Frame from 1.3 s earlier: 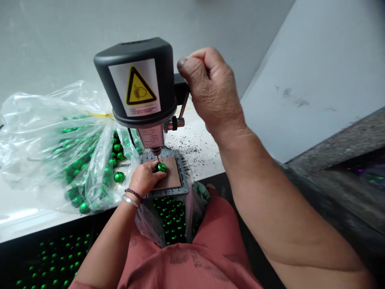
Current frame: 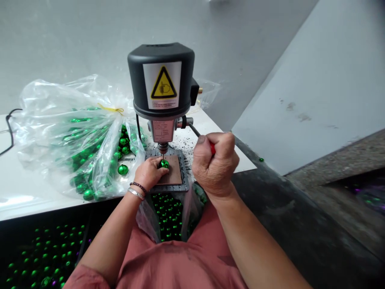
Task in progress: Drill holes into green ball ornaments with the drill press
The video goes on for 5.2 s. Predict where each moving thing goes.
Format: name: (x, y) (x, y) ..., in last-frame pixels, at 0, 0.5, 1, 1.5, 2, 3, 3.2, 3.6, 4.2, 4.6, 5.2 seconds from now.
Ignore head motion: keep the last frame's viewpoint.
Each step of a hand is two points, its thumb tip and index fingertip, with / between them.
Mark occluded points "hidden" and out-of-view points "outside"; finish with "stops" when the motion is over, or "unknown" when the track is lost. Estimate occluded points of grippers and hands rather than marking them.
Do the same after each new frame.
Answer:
drill press lever with red knob: (202, 139) (203, 138) (199, 113) (200, 114) (200, 111) (204, 112) (205, 114) (203, 134) (200, 140) (201, 108) (201, 106)
green ball ornament: (164, 165) (164, 165) (167, 202) hidden hidden hidden hidden hidden hidden hidden hidden
green ball ornament: hidden hidden hidden (150, 170) (153, 165) (164, 164) (165, 164) (165, 165) (164, 165) (162, 165) hidden
left hand: (168, 169)/(166, 162) (168, 169)/(165, 161) (166, 192)/(166, 183) (159, 175)/(155, 162) (158, 168)/(157, 160) (167, 168)/(166, 159) (168, 169)/(167, 159) (168, 169)/(167, 161) (167, 169)/(165, 160) (166, 169)/(165, 165) (127, 158)/(123, 150)
right hand: (201, 143)/(201, 146) (201, 141)/(201, 141) (212, 81)/(210, 101) (213, 86)/(213, 105) (215, 78)/(215, 97) (213, 83)/(215, 97) (211, 97)/(213, 111) (203, 136)/(204, 139) (198, 151)/(198, 149) (209, 87)/(209, 102) (211, 75)/(206, 94)

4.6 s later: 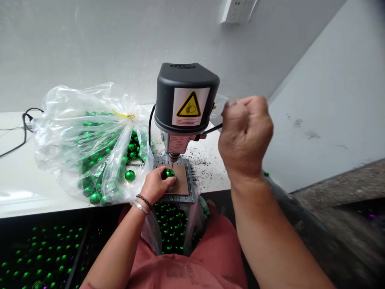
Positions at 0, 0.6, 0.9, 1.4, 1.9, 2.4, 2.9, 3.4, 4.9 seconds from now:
drill press lever with red knob: (220, 126) (220, 123) (220, 125) (221, 132) (221, 134) (224, 135) (228, 135) (228, 137) (220, 132)
green ball ornament: hidden hidden hidden hidden (133, 166) (162, 179) (166, 173) (172, 173) (168, 176)
left hand: (174, 179)/(172, 174) (135, 164)/(131, 156) (137, 158)/(131, 148) (139, 165)/(137, 158) (142, 169)/(132, 160) (168, 180)/(160, 165) (170, 178)/(167, 169) (177, 178)/(174, 167) (173, 180)/(170, 179)
right hand: (231, 108)/(229, 121) (234, 97)/(226, 113) (233, 102)/(225, 116) (233, 115)/(227, 125) (232, 121)/(227, 129) (232, 123)/(228, 132) (234, 126)/(229, 134) (232, 127)/(228, 134) (231, 116)/(229, 128)

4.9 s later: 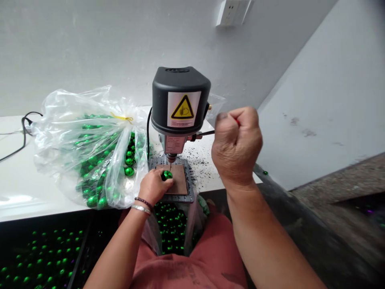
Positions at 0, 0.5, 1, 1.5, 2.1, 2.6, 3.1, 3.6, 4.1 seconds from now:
drill press lever with red knob: (214, 132) (215, 135) (216, 135) (219, 135) (218, 136) (214, 148) (211, 152) (213, 133) (212, 129)
green ball ornament: hidden (157, 190) (160, 177) (165, 175) (171, 174) (170, 174) (170, 174) (169, 174) hidden
left hand: (172, 180)/(168, 180) (149, 163)/(161, 176) (168, 181)/(159, 168) (168, 178)/(164, 169) (173, 178)/(172, 169) (173, 178)/(172, 168) (173, 179)/(173, 169) (173, 179)/(170, 170) (149, 177)/(150, 170)
right hand: (223, 117)/(222, 128) (222, 120)/(220, 129) (223, 121)/(221, 129) (224, 123)/(221, 131) (221, 131)/(220, 136) (213, 151)/(215, 154) (211, 160)/(211, 158) (220, 123)/(220, 132) (219, 110)/(219, 121)

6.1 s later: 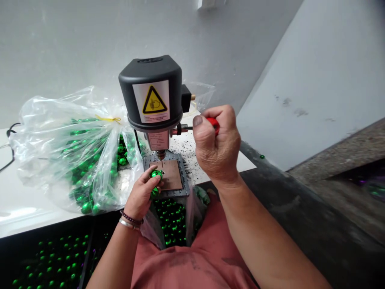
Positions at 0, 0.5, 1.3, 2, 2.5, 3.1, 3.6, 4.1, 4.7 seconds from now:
drill press lever with red knob: (196, 128) (196, 128) (198, 138) (195, 146) (194, 126) (194, 126) (194, 128) (197, 128) (196, 141)
green ball ornament: (156, 175) (160, 171) (164, 170) (163, 171) (161, 171) hidden hidden hidden hidden
green ball ornament: (155, 191) hidden hidden hidden hidden (149, 185) (152, 174) (162, 170) (164, 171)
left hand: (160, 176)/(157, 166) (163, 175)/(161, 167) (167, 175)/(166, 170) (167, 175)/(165, 172) (165, 175)/(162, 174) (140, 166)/(152, 174) (155, 172)/(155, 169) (166, 173)/(161, 164) (168, 174)/(164, 164)
right hand: (199, 119)/(200, 124) (199, 121)/(198, 124) (196, 138)/(199, 142) (194, 153)/(195, 152) (199, 117)/(199, 126) (197, 110)/(198, 119) (197, 115)/(199, 122) (198, 119)/(199, 124) (195, 142)/(199, 146)

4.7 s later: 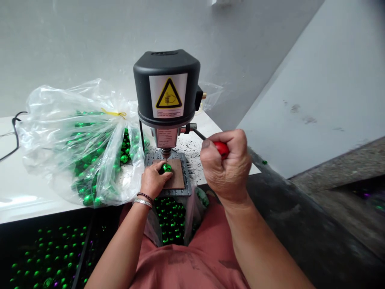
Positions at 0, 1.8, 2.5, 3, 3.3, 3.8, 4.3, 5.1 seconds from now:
drill press lever with red knob: (207, 140) (204, 121) (208, 117) (209, 121) (208, 121) (208, 124) stops
clear plastic bag of green ornaments: (83, 144) (83, 144) (97, 140) (88, 143) (88, 143) (93, 136) (85, 137) (85, 137)
left hand: (171, 172)/(167, 162) (91, 174)/(68, 168) (62, 107)/(66, 102) (47, 145)/(13, 139) (136, 178)/(113, 160) (104, 167)/(97, 158) (126, 159)/(130, 150) (118, 159)/(122, 155)
right hand: (206, 141)/(209, 145) (211, 100)/(212, 110) (210, 104)/(210, 113) (211, 109)/(211, 115) (209, 111)/(210, 116) (209, 115)/(210, 121) (210, 118)/(210, 123) (210, 119)/(209, 123)

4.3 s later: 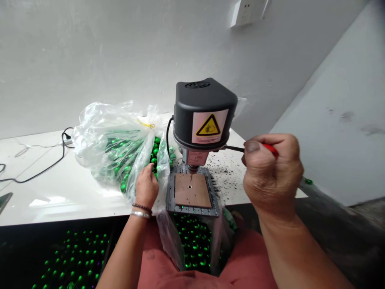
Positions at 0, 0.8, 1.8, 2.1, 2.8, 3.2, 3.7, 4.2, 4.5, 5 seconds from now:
drill press lever with red knob: (247, 150) (247, 150) (258, 151) (258, 152) (245, 165) (240, 167) (248, 147) (248, 150) stops
green ball ornament: hidden (148, 175) (188, 184) (191, 184) (191, 184) (190, 184) (187, 186) hidden hidden hidden
green ball ornament: hidden (150, 191) hidden hidden hidden hidden hidden (178, 204) (181, 195) (177, 189)
left hand: (153, 173)/(156, 164) (149, 174)/(150, 169) (190, 189)/(187, 178) (195, 189)/(194, 181) (195, 190)/(192, 185) (194, 190)/(191, 182) (192, 190)/(186, 186) (167, 178)/(181, 188) (180, 198)/(181, 185) (177, 187)/(176, 182)
right hand: (249, 143)/(247, 146) (249, 145)/(246, 147) (255, 149)/(253, 152) (255, 150)/(254, 152) (243, 171)/(246, 172) (239, 178)/(240, 176) (256, 131)/(253, 142) (253, 137)/(252, 145) (253, 141)/(253, 148) (253, 144)/(252, 150)

